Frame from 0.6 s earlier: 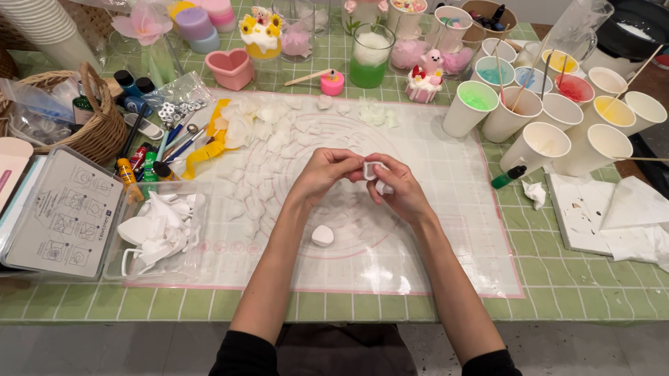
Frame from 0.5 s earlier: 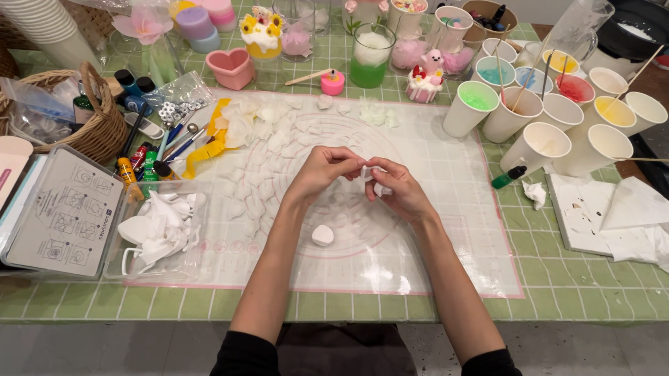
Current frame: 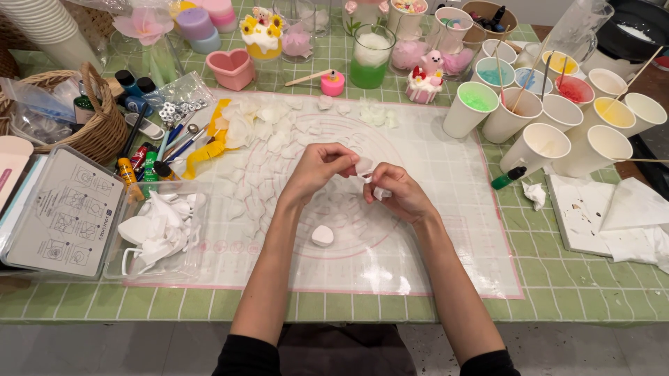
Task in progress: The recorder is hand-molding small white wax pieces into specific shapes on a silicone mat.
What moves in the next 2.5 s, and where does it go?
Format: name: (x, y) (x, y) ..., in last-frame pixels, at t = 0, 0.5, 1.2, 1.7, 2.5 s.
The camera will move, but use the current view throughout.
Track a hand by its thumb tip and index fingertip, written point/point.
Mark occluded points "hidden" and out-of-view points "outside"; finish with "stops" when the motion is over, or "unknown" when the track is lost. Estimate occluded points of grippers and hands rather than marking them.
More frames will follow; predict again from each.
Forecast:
small white petal cutter: (366, 176) (350, 159) (341, 173) hidden hidden
thin white wax petal: (364, 165) (345, 145) (345, 140) hidden hidden
white petal-shaped mold: (382, 193) (370, 191) (365, 191) (381, 167) (384, 156)
left hand: (356, 160)/(359, 163) (331, 139)/(336, 141) (335, 139)/(340, 139) (377, 165)/(379, 160) (377, 168)/(386, 156)
right hand: (375, 177)/(376, 183) (367, 164)/(355, 172) (369, 161)/(342, 171) (390, 157)/(372, 158) (396, 156)/(381, 143)

